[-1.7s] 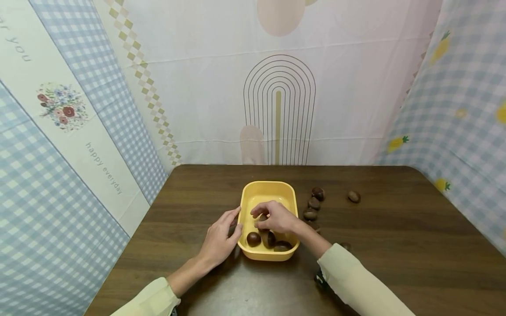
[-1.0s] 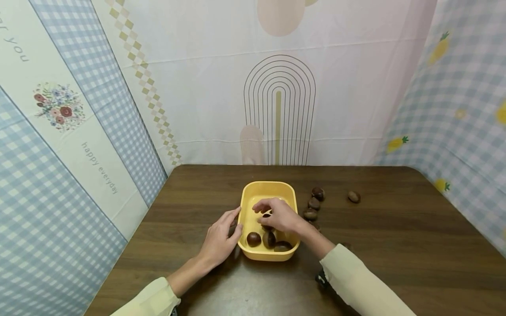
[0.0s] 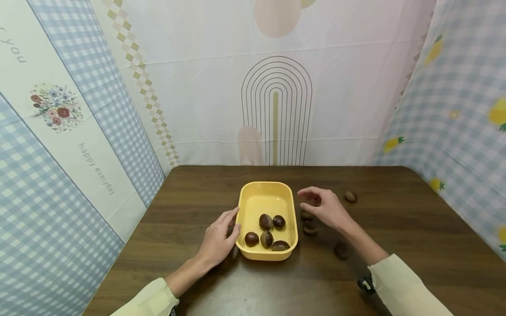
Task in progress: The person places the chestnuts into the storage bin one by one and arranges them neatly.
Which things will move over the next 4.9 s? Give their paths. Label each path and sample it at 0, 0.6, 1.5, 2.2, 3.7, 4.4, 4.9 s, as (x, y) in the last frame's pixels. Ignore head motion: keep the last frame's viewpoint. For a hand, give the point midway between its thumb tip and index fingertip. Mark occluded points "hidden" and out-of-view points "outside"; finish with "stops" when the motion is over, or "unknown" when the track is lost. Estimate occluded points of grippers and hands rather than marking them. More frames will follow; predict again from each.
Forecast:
brown chestnut: (309, 229) (309, 229) (310, 229) (309, 227) (292, 212) (276, 232) (279, 242)
right hand: (301, 200) (310, 221) (311, 229) (310, 227) (294, 212) (277, 232) (279, 234)

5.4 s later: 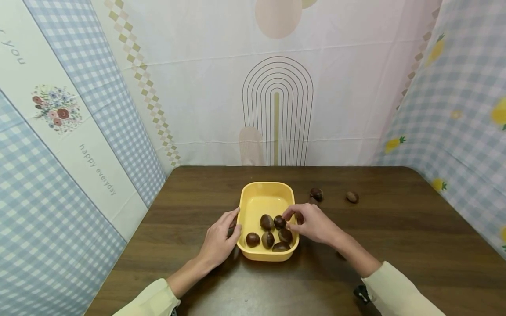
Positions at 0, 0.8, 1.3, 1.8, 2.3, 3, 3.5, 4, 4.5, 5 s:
brown chestnut: (341, 255) (341, 255) (341, 255) (341, 255) (350, 259) (350, 258) (348, 240) (333, 219) (302, 208) (268, 212)
left hand: (242, 216) (245, 222) (247, 220) (248, 220) (248, 220) (248, 220) (253, 215) (255, 212) (255, 213) (250, 217)
right hand: (287, 223) (316, 224) (335, 236) (341, 251) (345, 258) (348, 256) (346, 238) (333, 218) (304, 208) (269, 212)

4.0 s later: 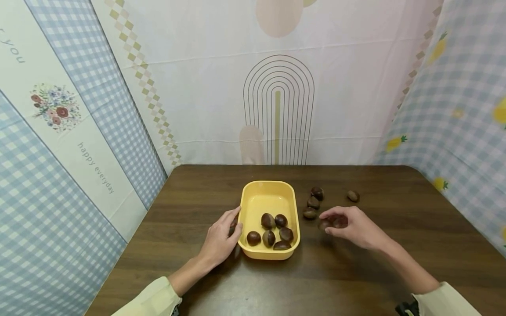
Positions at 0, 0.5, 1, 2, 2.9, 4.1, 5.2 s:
brown chestnut: (325, 225) (293, 212) (260, 213) (249, 229) (254, 226) stops
left hand: (243, 214) (242, 215) (237, 219) (239, 218) (234, 221) (244, 214) (244, 213)
right hand: (323, 224) (292, 212) (256, 215) (247, 227) (284, 193) (312, 209) (307, 205)

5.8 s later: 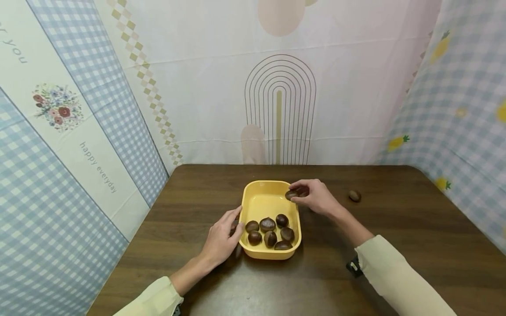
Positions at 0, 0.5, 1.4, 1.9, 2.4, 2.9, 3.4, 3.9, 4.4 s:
brown chestnut: (292, 195) (268, 206) (256, 215) (257, 211) stops
brown chestnut: (315, 207) (315, 207) (315, 207) (315, 207) (315, 207) (315, 207) (319, 200) (319, 198) (315, 184)
left hand: (244, 215) (248, 215) (248, 214) (248, 214) (248, 214) (248, 214) (250, 212) (253, 210) (255, 208)
right hand: (292, 195) (268, 206) (259, 210) (287, 188) (311, 187) (320, 194) (317, 197) (317, 197) (314, 184)

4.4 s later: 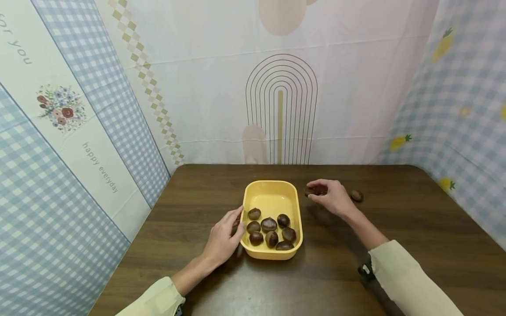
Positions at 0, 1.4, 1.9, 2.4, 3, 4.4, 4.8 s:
brown chestnut: (310, 192) (268, 203) (271, 211) stops
right hand: (309, 192) (267, 203) (272, 196) (294, 182) (321, 185) (319, 192) (319, 185)

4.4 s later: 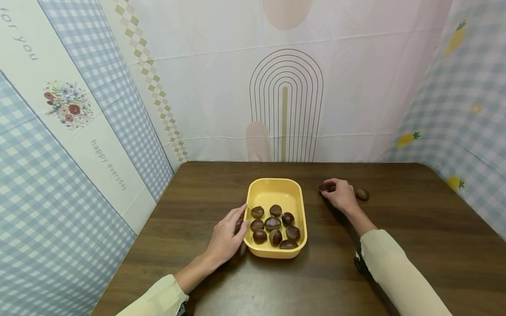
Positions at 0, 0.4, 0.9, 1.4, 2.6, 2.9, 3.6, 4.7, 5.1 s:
dark brown chestnut: (325, 189) (325, 181) (325, 179) (321, 179) (296, 190) (296, 185) (293, 187) (271, 197) (271, 197)
left hand: (250, 212) (256, 206) (255, 207) (251, 210) (247, 214) (254, 208) (259, 203) (239, 209) (242, 205)
right hand: (324, 186) (324, 180) (324, 178) (322, 179) (297, 190) (297, 185) (293, 188) (283, 189) (298, 178)

